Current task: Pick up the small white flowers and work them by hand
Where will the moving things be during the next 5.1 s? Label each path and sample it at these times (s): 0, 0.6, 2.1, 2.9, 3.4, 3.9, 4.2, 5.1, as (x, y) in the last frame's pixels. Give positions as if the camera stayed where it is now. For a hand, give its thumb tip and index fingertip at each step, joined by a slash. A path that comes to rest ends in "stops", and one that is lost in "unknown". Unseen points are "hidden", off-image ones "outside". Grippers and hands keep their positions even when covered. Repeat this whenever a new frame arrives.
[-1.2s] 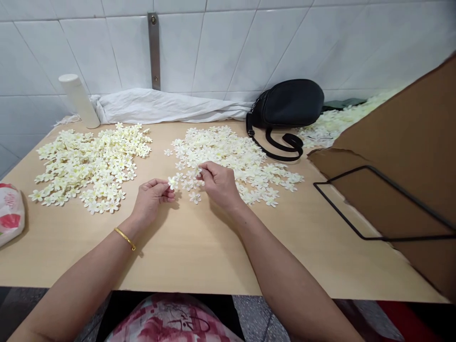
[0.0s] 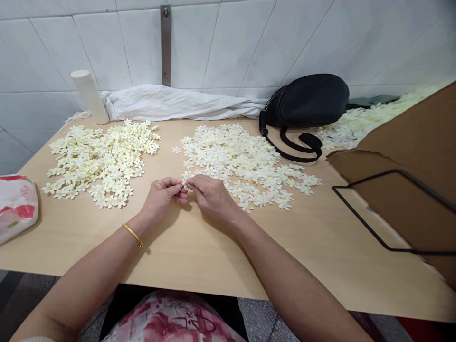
small white flower: (185, 183) (184, 185) (184, 183) (183, 185) (184, 181) (179, 178) (178, 178) (174, 177)
left hand: (186, 185)/(184, 188) (186, 184)/(184, 190) (187, 187)/(188, 189) (184, 186)/(183, 189) (180, 186)/(178, 186) (178, 182)/(176, 184) (178, 182)/(176, 183) (175, 181)/(172, 183)
right hand: (193, 186)/(186, 192) (194, 188)/(188, 194) (191, 188)/(184, 194) (190, 188)/(186, 198) (199, 175)/(196, 184) (206, 170)/(202, 175) (216, 169)/(209, 173) (199, 155)/(195, 156)

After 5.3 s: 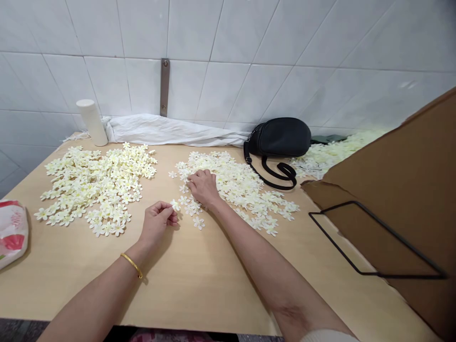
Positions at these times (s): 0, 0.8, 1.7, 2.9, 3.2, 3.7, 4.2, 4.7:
small white flower: (175, 205) (179, 206) (181, 209) stops
left hand: (176, 208)/(173, 211) (180, 211)/(178, 215) (180, 212)/(180, 216) (183, 215)/(182, 219) stops
right hand: (190, 182)/(187, 183) (187, 211)/(179, 210) (187, 214)/(180, 217) (187, 215)/(180, 222) (187, 217)/(182, 224) (186, 215)/(182, 223) (186, 216)/(180, 221) (186, 212)/(182, 220)

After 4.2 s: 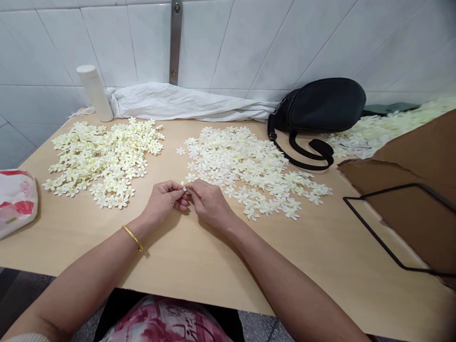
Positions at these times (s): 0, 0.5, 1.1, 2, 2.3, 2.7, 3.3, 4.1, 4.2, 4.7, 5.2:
left hand: (187, 191)/(186, 194) (186, 191)/(185, 192) (180, 185)/(177, 186) (181, 186)/(179, 188) (184, 188)/(183, 191) (189, 190)/(187, 193) (187, 190)/(185, 192) (185, 184)/(183, 190) (185, 185)/(182, 190) (187, 184)/(183, 191) (185, 191)/(184, 193)
right hand: (190, 191)/(184, 197) (191, 187)/(186, 195) (224, 167)/(217, 170) (206, 174)/(202, 177) (191, 186)/(184, 186) (192, 187)/(186, 194) (195, 191)/(187, 196) (190, 190)/(187, 197) (191, 187)/(186, 194) (190, 187)/(185, 193) (191, 185)/(186, 189)

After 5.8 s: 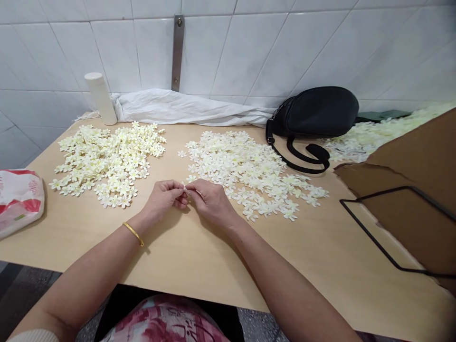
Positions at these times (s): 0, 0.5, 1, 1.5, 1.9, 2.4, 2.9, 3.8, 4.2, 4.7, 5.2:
left hand: (185, 190)/(186, 193) (187, 192)/(187, 195) (186, 192)/(186, 195) (188, 192)/(187, 196) (189, 191)/(185, 193) (182, 185)/(178, 188) (187, 189)/(182, 192) (191, 192)/(190, 195) stops
right hand: (191, 190)/(185, 196) (193, 191)/(186, 197) (191, 193)/(184, 198) (191, 190)/(187, 197) (192, 189)/(188, 194) (220, 172)/(217, 177) (219, 186)/(212, 188) (194, 192)/(188, 197) stops

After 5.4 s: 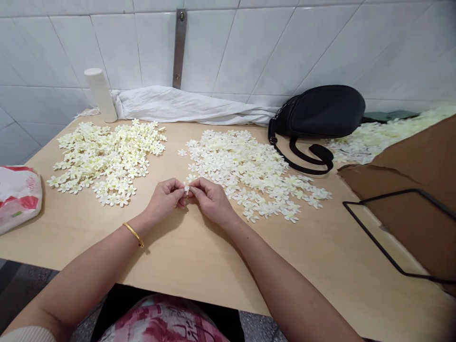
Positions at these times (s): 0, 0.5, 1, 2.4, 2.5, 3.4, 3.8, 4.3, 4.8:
left hand: (187, 192)/(186, 194) (183, 187)/(181, 191) (188, 191)/(185, 194) (182, 164)/(186, 163) (179, 162)/(182, 163) (163, 161)/(158, 157) (184, 200)/(175, 191) (179, 175)/(175, 178) (179, 197)/(179, 203)
right hand: (193, 189)/(190, 193) (228, 172)/(223, 174) (209, 179)/(201, 183) (210, 175)/(204, 176) (208, 176)/(202, 177) (205, 178)/(200, 180) (203, 179)/(198, 182) (201, 183)/(195, 188) (192, 190)/(185, 193)

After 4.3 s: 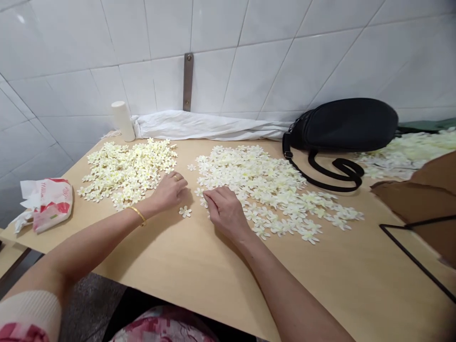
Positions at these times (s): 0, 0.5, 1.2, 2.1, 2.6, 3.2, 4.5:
small white flower: (185, 211) (189, 214) hidden (190, 202) (194, 198) hidden (197, 190)
left hand: (189, 189)/(186, 191) (189, 210)/(188, 216) (198, 197)/(201, 202) (194, 198)/(192, 197) (190, 184)/(198, 192) (191, 183)/(202, 196) (198, 196)/(193, 197)
right hand: (209, 198)/(203, 202) (200, 204)/(194, 207) (194, 215)/(186, 209) (191, 202)/(186, 190) (196, 201)/(188, 192) (186, 206)/(182, 211) (196, 196)/(194, 177)

